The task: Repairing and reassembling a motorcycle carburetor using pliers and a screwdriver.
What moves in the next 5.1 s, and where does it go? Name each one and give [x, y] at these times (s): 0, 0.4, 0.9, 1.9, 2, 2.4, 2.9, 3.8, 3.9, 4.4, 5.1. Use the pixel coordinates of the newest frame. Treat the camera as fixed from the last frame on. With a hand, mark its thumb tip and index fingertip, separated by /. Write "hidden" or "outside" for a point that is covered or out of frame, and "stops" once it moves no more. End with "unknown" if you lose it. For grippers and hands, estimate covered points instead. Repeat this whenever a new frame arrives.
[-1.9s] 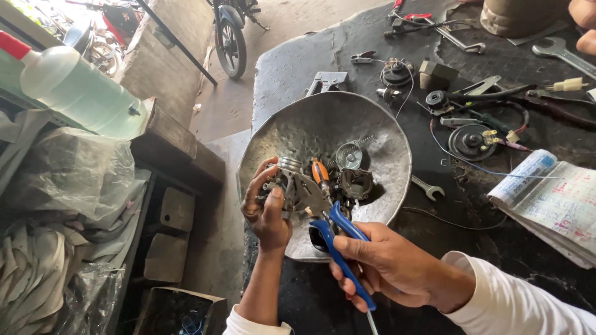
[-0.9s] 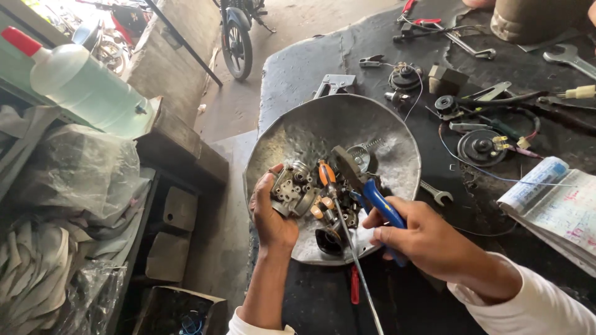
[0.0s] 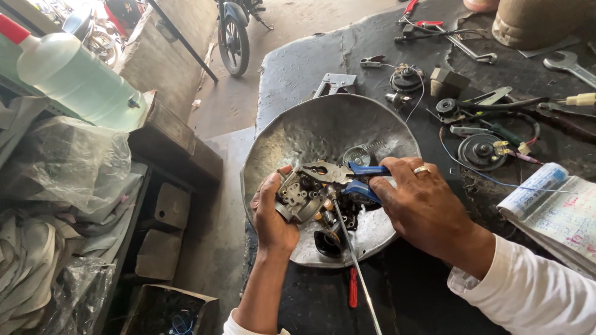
grey metal carburetor body: [298, 196] [300, 197] [289, 193] [299, 195] [298, 196] [302, 199] [300, 195] [289, 190] [288, 189] [284, 188] [289, 189]
blue-handled pliers: [356, 179] [357, 180] [461, 167] [450, 194] stops
long orange-handled screwdriver: [349, 245] [349, 245] [349, 245] [349, 245] [349, 245] [349, 245] [349, 245] [385, 226] [377, 213] [381, 156] [373, 157]
left hand: [273, 179]/[288, 168] [275, 178]/[288, 169] [261, 173]/[281, 170] [278, 177]/[289, 171] [276, 178]/[289, 172] [281, 180]/[292, 173] [271, 176]/[287, 172] [261, 172]/[281, 169] [260, 173]/[279, 170] [258, 174]/[271, 168] [263, 176]/[274, 167]
right hand: [384, 200]/[375, 178] [386, 194]/[378, 180] [469, 198]/[486, 183] [315, 183]/[308, 168] [314, 185]/[306, 172] [319, 184]/[310, 172] [333, 167]/[324, 156] [351, 179]/[350, 155] [358, 169]/[348, 153] [392, 153]/[384, 138] [383, 141]/[385, 136]

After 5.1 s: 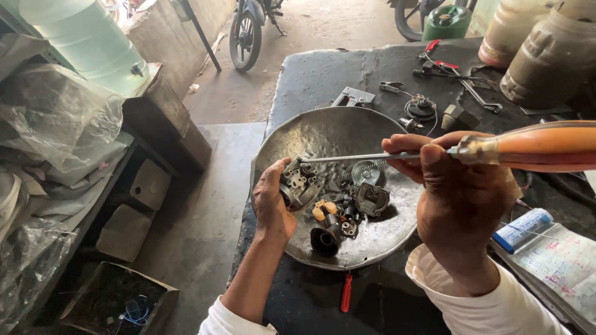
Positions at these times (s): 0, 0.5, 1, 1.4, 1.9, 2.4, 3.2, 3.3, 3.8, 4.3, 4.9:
long orange-handled screwdriver: [438, 154] [443, 165] [447, 188] [452, 198] [445, 249] [378, 258] [363, 239] [364, 235] [372, 240] [381, 262] [438, 212]
right hand: [433, 146]/[430, 144] [427, 162]/[432, 163] [443, 190]/[452, 184] [453, 203]/[459, 184] [451, 251]/[462, 247] [382, 272]/[370, 255] [378, 273]/[363, 253] [378, 272]/[364, 250] [386, 268]/[368, 248] [376, 255]/[377, 244] [417, 239]/[421, 242]

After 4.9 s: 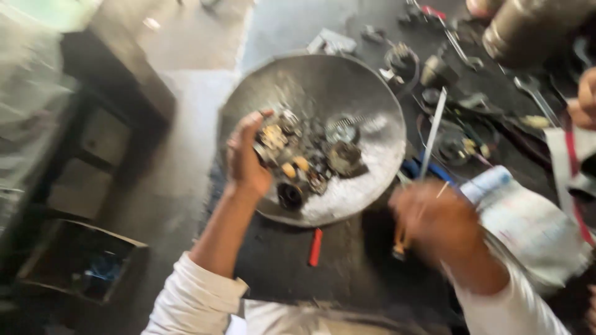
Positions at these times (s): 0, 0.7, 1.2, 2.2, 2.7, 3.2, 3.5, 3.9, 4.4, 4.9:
grey metal carburetor body: [276, 140] [278, 141] [280, 143] [287, 139] stops
long orange-handled screwdriver: [422, 175] [414, 164] stops
small red-handled screwdriver: [317, 242] [320, 260] [313, 250] [312, 131] stops
left hand: [255, 119]/[265, 111] [258, 122]/[266, 116] [259, 122]/[268, 116] [267, 123]/[272, 114] [269, 127]/[273, 115] stops
right hand: [399, 203]/[403, 205] [331, 264]/[332, 253] [321, 270]/[324, 262] [318, 140]/[303, 123] [319, 142]/[301, 123] [318, 140]/[299, 122] [315, 139]/[299, 121] [318, 143]/[300, 120] [317, 141]/[301, 118] [314, 139]/[302, 117]

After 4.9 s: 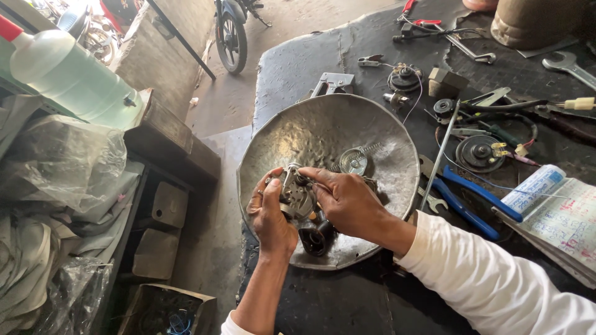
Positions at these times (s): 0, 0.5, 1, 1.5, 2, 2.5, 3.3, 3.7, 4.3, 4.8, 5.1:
grey metal carburetor body: [296, 193] [300, 195] [300, 195] [290, 190] [284, 187] stops
small red-handled screwdriver: [314, 182] [317, 178] [313, 186] [301, 184] [296, 189] [300, 184] [299, 181] [296, 183] [295, 183] [290, 186] [295, 183]
left hand: [274, 182]/[279, 171] [277, 185]/[283, 172] [277, 184]/[284, 171] [272, 185]/[278, 171] [263, 185]/[269, 170] [267, 183]/[273, 169] [263, 183]/[268, 167] [265, 181]/[270, 167] [269, 179]/[273, 166] stops
right hand: [315, 188]/[301, 168] [319, 182]/[306, 167] [315, 190]/[305, 170] [302, 188]/[297, 169] [297, 192]/[297, 181] [305, 188]/[298, 172] [301, 189]/[301, 178] [301, 193]/[294, 175] [299, 193]/[293, 175] [295, 191]/[288, 173] [301, 184]/[292, 173]

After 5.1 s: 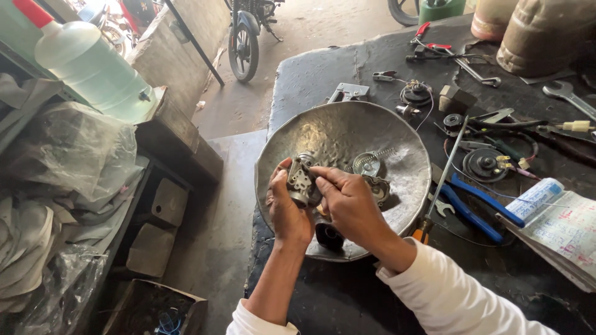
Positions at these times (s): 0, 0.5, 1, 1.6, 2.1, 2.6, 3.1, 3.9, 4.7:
grey metal carburetor body: [300, 181] [304, 182] [303, 182] [302, 183] [304, 183] [305, 190] [304, 189] [305, 192] [303, 197]
small red-handled screwdriver: [312, 179] [319, 179] [318, 179] [316, 177] [316, 177] [321, 173] stops
left hand: [282, 172]/[290, 159] [282, 173]/[290, 160] [283, 173]/[291, 161] [281, 173]/[289, 161] [283, 175]/[290, 162] [279, 177]/[290, 166] [281, 176]/[289, 166] [282, 177]/[291, 168] [287, 180]/[295, 172]
right hand: [318, 179]/[309, 169] [325, 180]/[311, 176] [324, 181]/[315, 173] [321, 184]/[316, 169] [320, 182]/[315, 167] [327, 182]/[319, 166] [331, 186]/[322, 170] [334, 185]/[323, 170] [345, 188]/[324, 173]

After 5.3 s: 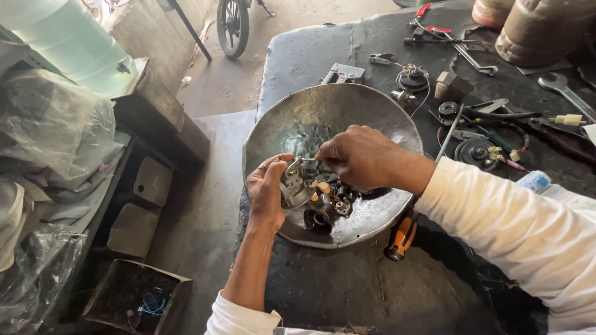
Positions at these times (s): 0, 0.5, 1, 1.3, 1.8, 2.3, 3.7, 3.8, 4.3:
grey metal carburetor body: [296, 183] [294, 183] [295, 186] [295, 186] [290, 183] [296, 188] [298, 194] stops
small red-handled screwdriver: [314, 159] [313, 160] [317, 162] [315, 163] [338, 164] [335, 177] [326, 177] stops
left hand: [282, 163]/[289, 157] [279, 162]/[288, 158] [282, 163]/[291, 160] [280, 163]/[290, 159] [275, 162]/[289, 156] [281, 170]/[293, 163] [282, 174]/[296, 167] stops
right hand: [331, 164]/[317, 160] [333, 172]/[321, 163] [333, 168]/[318, 162] [331, 168]/[318, 165] [350, 175]/[338, 162] [343, 189]/[339, 174] [335, 189]/[326, 180] stops

